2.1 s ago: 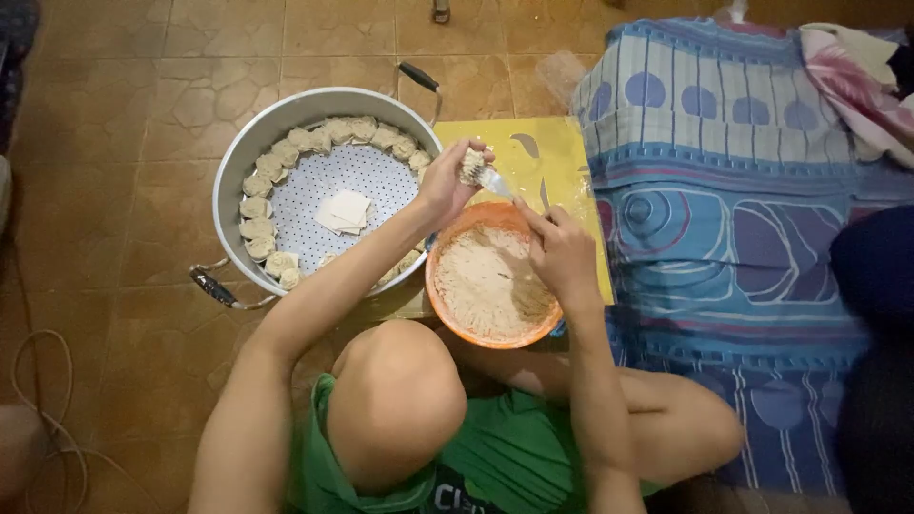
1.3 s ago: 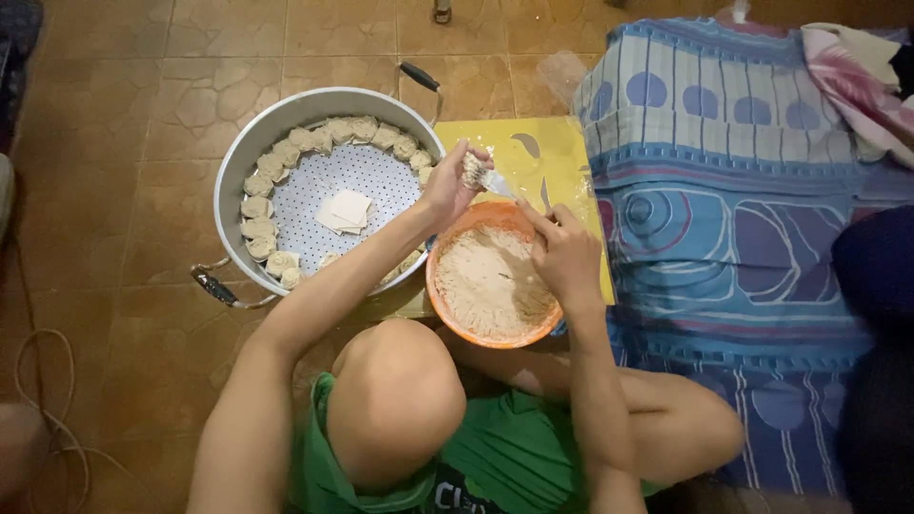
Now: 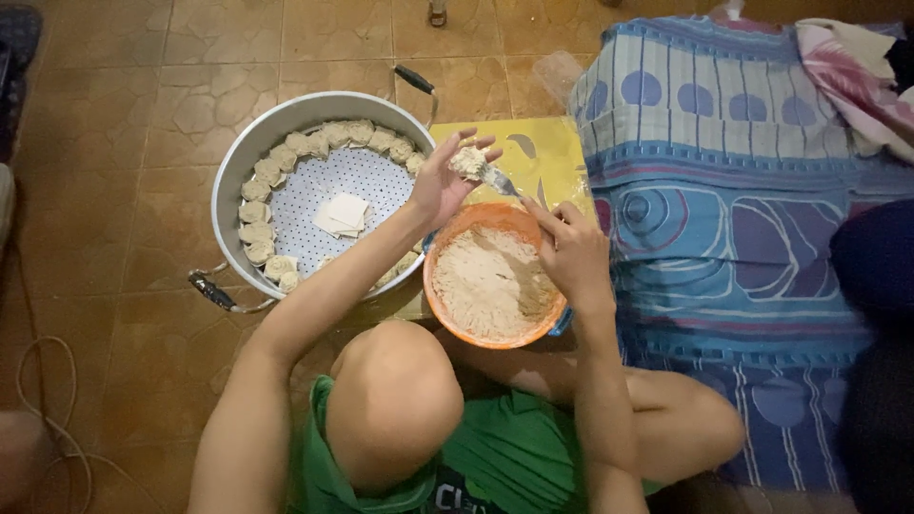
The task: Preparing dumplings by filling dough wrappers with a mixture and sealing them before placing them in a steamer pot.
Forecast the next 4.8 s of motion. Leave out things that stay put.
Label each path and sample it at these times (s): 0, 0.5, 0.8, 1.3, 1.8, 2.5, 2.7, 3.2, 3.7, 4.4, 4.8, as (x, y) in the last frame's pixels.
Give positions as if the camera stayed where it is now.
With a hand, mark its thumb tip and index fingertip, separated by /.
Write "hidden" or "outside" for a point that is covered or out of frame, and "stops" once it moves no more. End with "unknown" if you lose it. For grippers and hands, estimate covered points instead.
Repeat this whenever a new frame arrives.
metal fork: (520, 197) (509, 204) (514, 198) (525, 247) (506, 261) (500, 252) (497, 246) (531, 192) (526, 197) (542, 191) (542, 187)
filled dumpling: (467, 163) (469, 161) (470, 163) (472, 160) (479, 176) stops
left hand: (452, 133)/(474, 129) (455, 137)/(475, 138) (455, 138)/(466, 133) (473, 156)/(480, 134) (481, 168)/(490, 150) (472, 149)/(489, 150) (470, 145)/(489, 149) (472, 143)/(497, 143) (482, 161)/(494, 140) (474, 160)/(485, 139) (472, 160)/(488, 136)
right hand: (546, 221)/(522, 201) (533, 227)/(511, 205) (539, 224)/(516, 197) (546, 262)/(540, 249) (522, 266)/(518, 265) (511, 256)/(510, 251) (516, 252)/(512, 247) (548, 213)/(536, 198) (548, 215)/(532, 198) (560, 214)/(544, 194) (564, 212)/(544, 191)

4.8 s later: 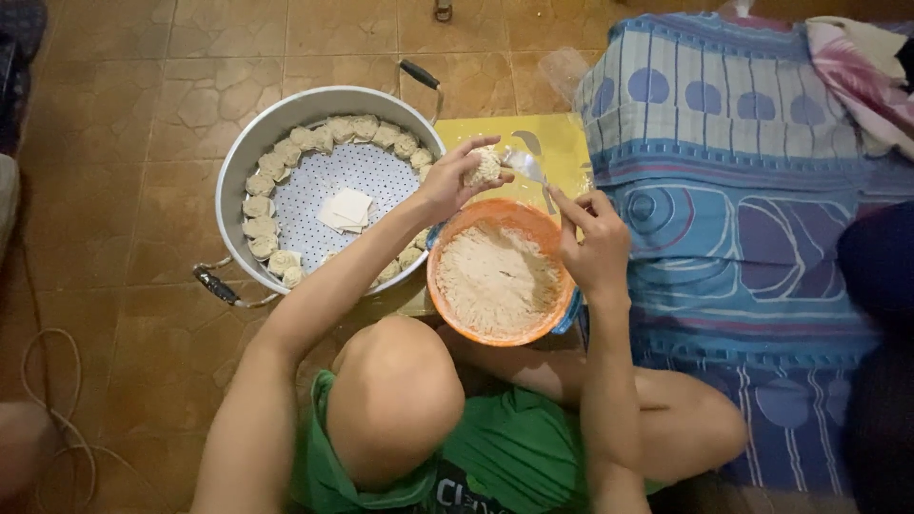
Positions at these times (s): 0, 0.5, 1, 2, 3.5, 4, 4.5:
metal fork: (546, 184) (534, 190) (530, 196) (528, 198) (552, 208) (519, 250) (513, 246)
right hand: (568, 209)/(548, 188) (557, 215)/(538, 194) (555, 219)/(532, 200) (553, 218)/(534, 201) (580, 221)/(560, 204) (529, 258)/(522, 254) (522, 252)/(518, 248)

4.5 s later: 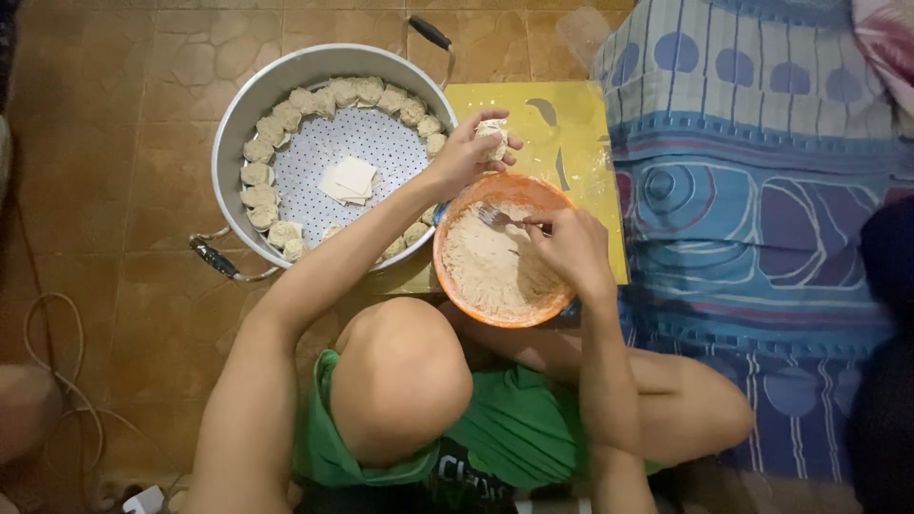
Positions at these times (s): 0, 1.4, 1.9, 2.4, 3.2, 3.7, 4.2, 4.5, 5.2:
metal fork: (523, 224) (541, 167) (546, 168) (544, 175) (572, 161) (553, 171) (539, 174) (550, 170) (547, 173)
right hand: (533, 230)/(528, 226) (560, 190)/(548, 172) (570, 187)/(556, 169) (567, 196)/(552, 180) (594, 188)/(580, 168) (576, 192)/(561, 176) (563, 194)/(548, 176) (576, 188)/(557, 173) (569, 194)/(554, 177)

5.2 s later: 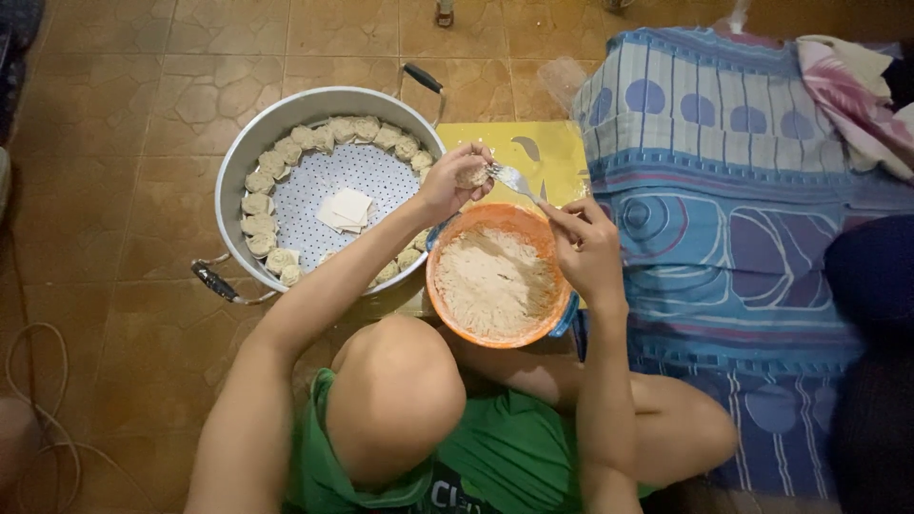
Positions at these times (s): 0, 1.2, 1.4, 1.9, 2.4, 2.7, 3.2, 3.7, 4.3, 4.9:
metal fork: (534, 198) (539, 195) (539, 195) (542, 194) (537, 195) (539, 246) (510, 250) (504, 250) (518, 253) (501, 247)
right hand: (555, 217)/(540, 203) (562, 212)/(546, 200) (562, 213)/(546, 202) (563, 214)/(549, 200) (556, 220)/(544, 209) (561, 254)/(550, 246) (520, 257)/(514, 254) (518, 256)/(515, 251) (531, 262)/(527, 257) (515, 256)/(512, 249)

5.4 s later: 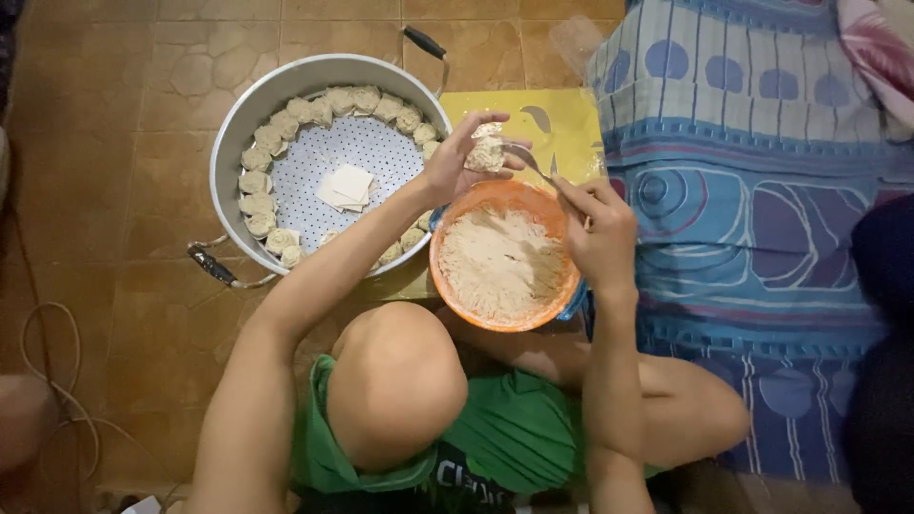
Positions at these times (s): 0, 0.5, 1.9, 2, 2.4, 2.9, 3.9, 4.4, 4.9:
metal fork: (544, 176) (521, 175) (529, 168) (528, 168) (552, 166) (540, 170) (523, 171) (552, 167) (521, 182)
filled dumpling: (486, 150) (485, 150) (484, 149) (484, 151) (484, 142) (485, 146) (483, 153) (480, 141) (474, 135)
left hand: (473, 112)/(507, 113) (478, 118)/(507, 111) (476, 117)/(503, 98) (482, 123)/(506, 98) (479, 126)/(492, 86) (462, 100)/(511, 110) (466, 108)/(515, 120) (477, 118)/(496, 99) (463, 112)/(484, 99)
right hand: (564, 194)/(552, 178) (537, 201)/(522, 182) (552, 194)/(536, 179) (549, 196)/(535, 180) (571, 191)/(557, 174) (560, 194)/(547, 176) (550, 202)/(527, 179) (575, 192)/(561, 175) (551, 201)/(534, 190)

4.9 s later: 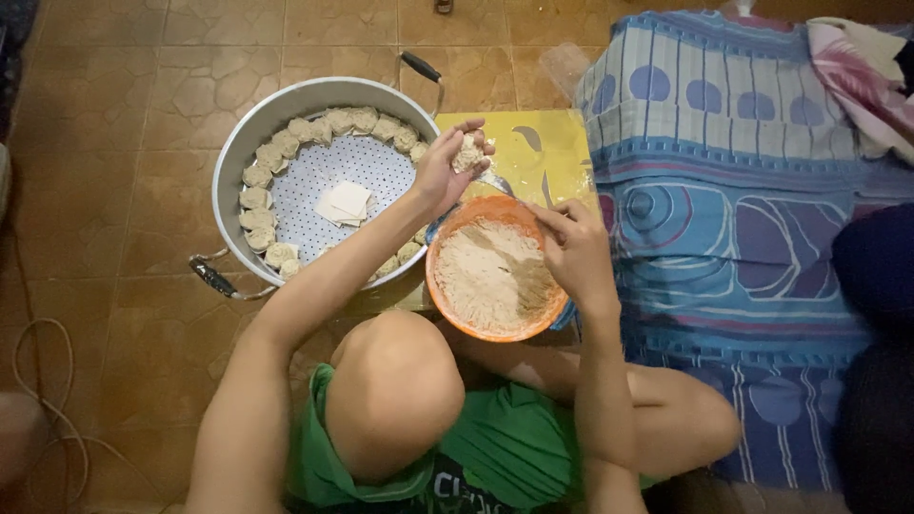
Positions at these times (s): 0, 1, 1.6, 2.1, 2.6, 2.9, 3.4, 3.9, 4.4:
metal fork: (514, 197) (509, 190) (500, 197) (502, 192) (515, 189) (517, 188) (540, 237) (513, 240) (511, 239)
left hand: (458, 132)/(478, 119) (460, 127)/(474, 135) (445, 120)/(462, 134) (445, 120)/(462, 140) (459, 129)/(471, 139) (457, 127)/(478, 135) (461, 126)/(473, 146) (474, 134)/(486, 150) (475, 135)/(488, 148)
right hand: (543, 216)/(527, 205) (537, 217)/(520, 201) (517, 222)/(502, 207) (528, 222)/(509, 204) (543, 220)/(523, 199) (545, 219)/(525, 200) (554, 242)/(549, 243) (523, 248)/(519, 248) (522, 249)/(517, 246)

